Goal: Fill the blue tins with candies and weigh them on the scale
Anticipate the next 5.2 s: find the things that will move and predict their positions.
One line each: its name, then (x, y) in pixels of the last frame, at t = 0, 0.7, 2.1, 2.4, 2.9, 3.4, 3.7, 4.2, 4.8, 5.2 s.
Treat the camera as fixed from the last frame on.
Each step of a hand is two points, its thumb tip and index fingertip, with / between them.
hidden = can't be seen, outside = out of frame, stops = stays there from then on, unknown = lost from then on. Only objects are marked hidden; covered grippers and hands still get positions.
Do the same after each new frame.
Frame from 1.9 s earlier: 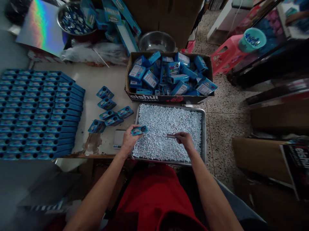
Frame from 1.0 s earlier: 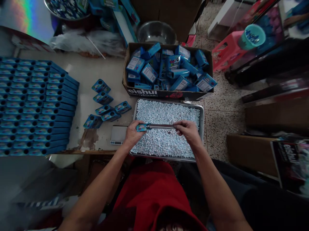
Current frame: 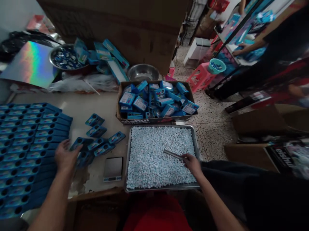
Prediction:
long narrow metal scoop: (174, 155) (172, 152) (168, 141) (178, 148) (170, 150) (158, 150) (157, 149) (189, 164) (161, 152) (156, 150)
blue candy tin: hidden (160, 95) (152, 137) (164, 147) (138, 151) (139, 153) (140, 153) (135, 155) (136, 155) (138, 154)
left hand: (83, 142)/(74, 139) (160, 99)/(155, 92) (153, 142)/(149, 135) (162, 152)/(160, 145) (140, 153)/(136, 147) (138, 155)/(139, 148) (141, 154)/(141, 148) (139, 157)/(137, 150) (137, 158)/(136, 151) (139, 156)/(139, 149)
right hand: (183, 158)/(181, 158) (182, 156)/(178, 154) (177, 146)/(170, 141) (189, 154)/(184, 150) (171, 150)/(171, 150) (169, 149)/(167, 148) (166, 148)/(165, 149) (193, 163)/(194, 163) (169, 154)/(169, 153) (166, 149)/(166, 149)

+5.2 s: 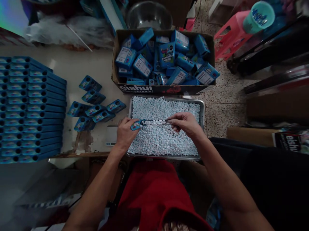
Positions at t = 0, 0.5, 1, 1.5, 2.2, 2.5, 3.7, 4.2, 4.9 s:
long narrow metal scoop: (156, 122) (182, 119) (166, 119) (153, 121) (183, 132) (174, 129) (192, 137) (163, 130) (175, 129)
blue candy tin: (138, 124) (134, 122) (133, 127) (135, 125) (135, 126) (132, 127) (96, 92) (102, 94) (108, 96)
blue candy tin: (136, 81) (136, 81) (136, 81) (136, 81) (136, 81) (136, 81) (136, 81) (137, 81) (139, 109)
left hand: (138, 127)/(139, 120) (136, 126)/(135, 119) (135, 130)/(135, 123) (136, 127)/(136, 121) (137, 129)/(135, 122) (135, 130)/(134, 123) (104, 97)/(96, 90) (137, 85)/(134, 76) (141, 105)/(139, 104)
right hand: (168, 122)/(168, 122) (192, 123)/(192, 122) (165, 120)/(167, 120) (165, 121)/(164, 120) (188, 132)/(190, 132) (177, 131)/(178, 131) (203, 141)/(201, 141) (163, 128)/(163, 130) (188, 133)/(185, 133)

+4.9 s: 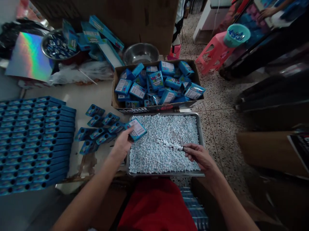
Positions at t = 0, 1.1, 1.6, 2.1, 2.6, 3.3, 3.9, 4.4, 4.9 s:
long narrow metal scoop: (171, 145) (165, 144) (162, 138) (157, 138) (155, 138) (162, 133) (151, 139) (178, 145) (167, 147)
blue candy tin: (136, 129) (145, 142) (138, 141) (138, 138) (143, 138) (135, 144) (138, 143) (137, 144) (134, 145)
left hand: (137, 126)/(136, 124) (144, 148)/(140, 135) (138, 145)/(135, 139) (136, 142)/(136, 136) (140, 142)/(140, 135) (134, 147)/(133, 141) (137, 146)/(137, 139) (138, 150)/(136, 143) (134, 151)/(132, 144)
right hand: (183, 149)/(183, 148) (179, 147)/(178, 146) (163, 139)/(164, 139) (168, 140)/(169, 138) (165, 137)/(165, 137) (163, 134)/(164, 134) (161, 138)/(161, 138) (185, 145)/(187, 144) (177, 149)/(178, 147)

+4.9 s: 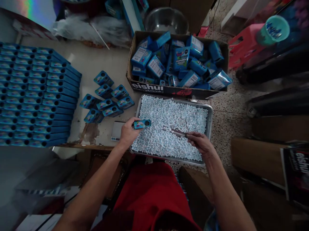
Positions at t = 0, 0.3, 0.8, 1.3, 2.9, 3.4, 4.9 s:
long narrow metal scoop: (175, 132) (161, 127) (174, 122) (175, 133) (154, 128) (165, 125) (170, 131)
blue candy tin: (142, 124) (141, 127) (121, 127) (99, 125) stops
blue candy tin: (156, 67) (156, 67) (156, 67) (156, 67) (139, 123) (152, 120) hidden
left hand: (142, 129)/(141, 122) (141, 131)/(141, 124) (121, 132)/(115, 128) unknown
right hand: (187, 136)/(186, 134) (170, 129)/(167, 128) (186, 127)/(185, 126) (181, 136)/(181, 138) (167, 128)/(167, 129) (176, 128)/(175, 130) (184, 131)/(183, 131)

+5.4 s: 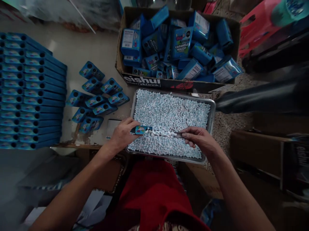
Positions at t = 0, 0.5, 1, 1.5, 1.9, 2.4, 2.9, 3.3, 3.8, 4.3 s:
long narrow metal scoop: (165, 133) (161, 134) (176, 123) (163, 122) (161, 124) (170, 119) (158, 118) (156, 119) (170, 122) (187, 134)
blue candy tin: (141, 130) (140, 132) (136, 124) (138, 124) (141, 124) (135, 124) (135, 123) (137, 123) (137, 123) (119, 119)
left hand: (141, 133)/(139, 127) (140, 133)/(140, 128) (138, 129)/(133, 123) (139, 128)/(136, 122) (141, 127)/(140, 122) (139, 129)/(133, 122) (137, 128)/(135, 120) (138, 127)/(138, 120) (141, 128)/(139, 121) (123, 124)/(118, 118)
right hand: (182, 135)/(180, 134) (172, 134)/(171, 135) (179, 125)/(181, 126) (178, 124)/(176, 122) (170, 124)/(170, 125) (177, 119)/(178, 120) (174, 117)/(173, 116) (167, 118)/(168, 118) (186, 124)/(184, 122) (196, 134)/(198, 133)

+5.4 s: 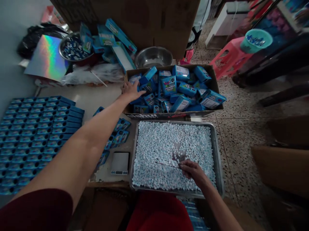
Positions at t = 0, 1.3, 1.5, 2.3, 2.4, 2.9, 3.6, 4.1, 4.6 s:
long narrow metal scoop: (169, 165) (170, 155) (198, 147) (162, 148) (161, 149) (183, 151) (175, 152) (173, 146) (193, 147)
blue candy tin: (132, 86) (151, 152) (143, 152) (140, 153) (143, 152) (144, 151) (153, 145) (154, 150) (150, 149)
left hand: (142, 93)/(137, 83) (148, 155)/(151, 148) (145, 156)/(144, 149) (141, 157)/(139, 149) (142, 156)/(142, 149) (146, 155)/(143, 148) (157, 149)/(152, 142) (155, 152)/(153, 145) (153, 153)/(150, 146)
right hand: (180, 165)/(180, 166) (181, 158)/(179, 156) (214, 152)/(214, 150) (177, 147)/(176, 145) (176, 148)/(176, 146) (197, 157)/(197, 154) (187, 155)/(187, 155) (185, 147)/(186, 145) (209, 152)/(209, 150)

